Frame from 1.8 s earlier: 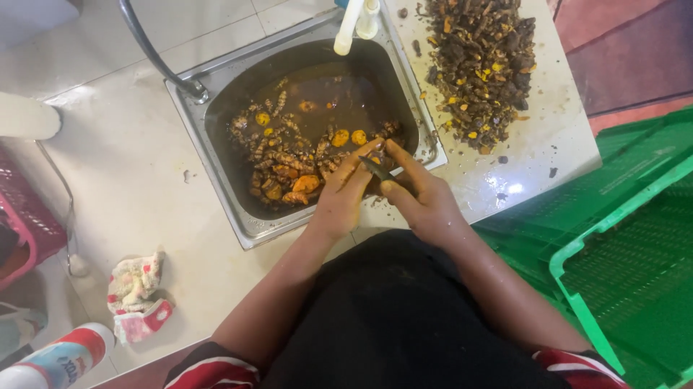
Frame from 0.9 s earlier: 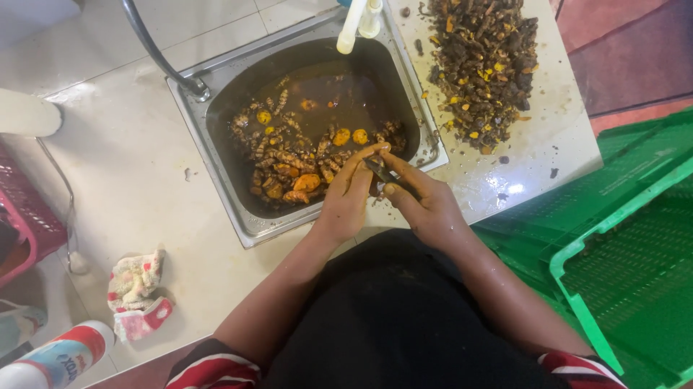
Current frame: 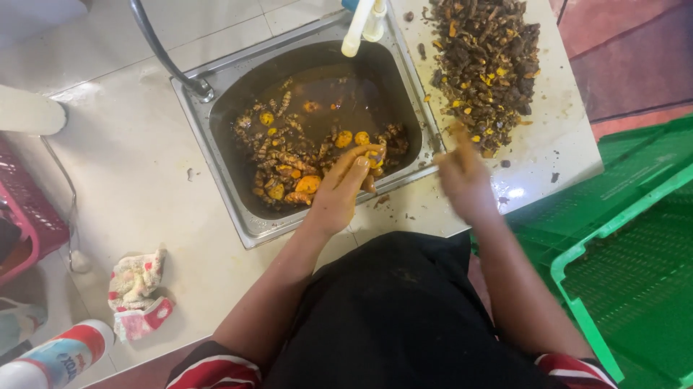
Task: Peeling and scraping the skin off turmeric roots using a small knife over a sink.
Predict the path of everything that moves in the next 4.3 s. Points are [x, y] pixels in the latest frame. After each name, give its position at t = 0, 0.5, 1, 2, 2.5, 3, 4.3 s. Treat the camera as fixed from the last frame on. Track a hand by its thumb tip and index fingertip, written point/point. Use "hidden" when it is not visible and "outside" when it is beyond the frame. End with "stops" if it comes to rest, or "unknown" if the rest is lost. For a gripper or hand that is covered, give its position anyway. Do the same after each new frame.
small dark-handled knife: [442, 151] [389, 174] [392, 175] [448, 170] [392, 180] [389, 182] [442, 164]
handful of turmeric roots: [372, 164] [372, 165] [376, 166] [371, 160] [371, 170] [365, 177] [328, 168]
left hand: [362, 161]/[378, 147] [372, 160]/[381, 144] [370, 159]/[384, 147] [372, 163]/[379, 143] [377, 170]/[383, 151] [379, 178]/[386, 164] [317, 147]/[333, 137]
right hand: [443, 158]/[455, 125] [388, 182]/[386, 148] [396, 182]/[386, 154] [453, 153]/[463, 119] [399, 189]/[388, 157] [398, 194]/[388, 172] [446, 162]/[440, 140]

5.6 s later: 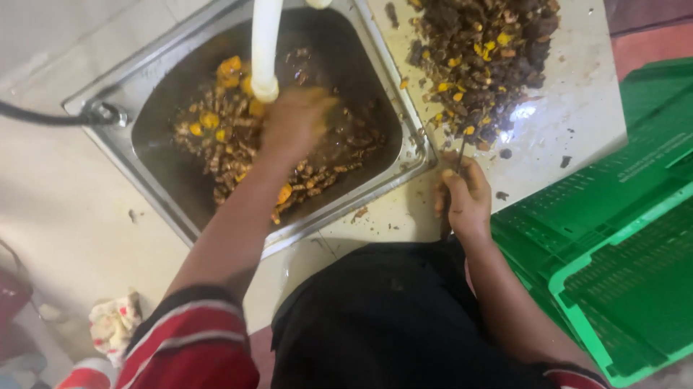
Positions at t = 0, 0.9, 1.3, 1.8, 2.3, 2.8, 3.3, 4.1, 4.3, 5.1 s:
small dark-handled knife: [458, 164] [435, 172] [339, 229] [345, 240] [450, 178] [412, 179] [414, 175] [348, 221] [325, 255] [388, 242]
handful of turmeric roots: hidden [338, 135] [299, 225] [302, 247] [303, 206] hidden hidden hidden hidden hidden
handful of turmeric roots: hidden hidden hidden hidden hidden hidden [333, 130] [305, 226] [307, 231] [325, 234]
left hand: [319, 117]/[319, 115] [351, 137]/[347, 127] [314, 229]/[312, 206] [314, 250]/[317, 226] [293, 189]/[299, 175] [344, 134]/[342, 118] [316, 120]/[324, 107] [306, 232]/[322, 195] [296, 234]/[322, 195] [318, 249]/[339, 197]
right hand: [451, 172]/[448, 156] [437, 178]/[435, 160] [345, 242]/[331, 205] [344, 253]/[334, 221] [451, 131]/[445, 117] [399, 187]/[402, 162] [408, 181]/[402, 156] [351, 238]/[341, 198] [333, 268]/[320, 220] [385, 240]/[367, 201]

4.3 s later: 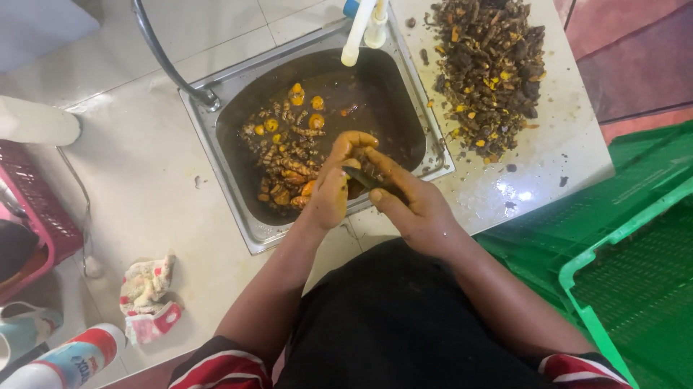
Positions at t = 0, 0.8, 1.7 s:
small dark-handled knife: [370, 182] [420, 185] [387, 171]
handful of turmeric roots: [357, 165] [370, 171] [371, 164]
left hand: [350, 162]/[372, 140] [365, 177]/[383, 147] [374, 168]/[377, 166]
right hand: [376, 192]/[370, 152] [419, 179]/[405, 150] [395, 186]/[389, 153]

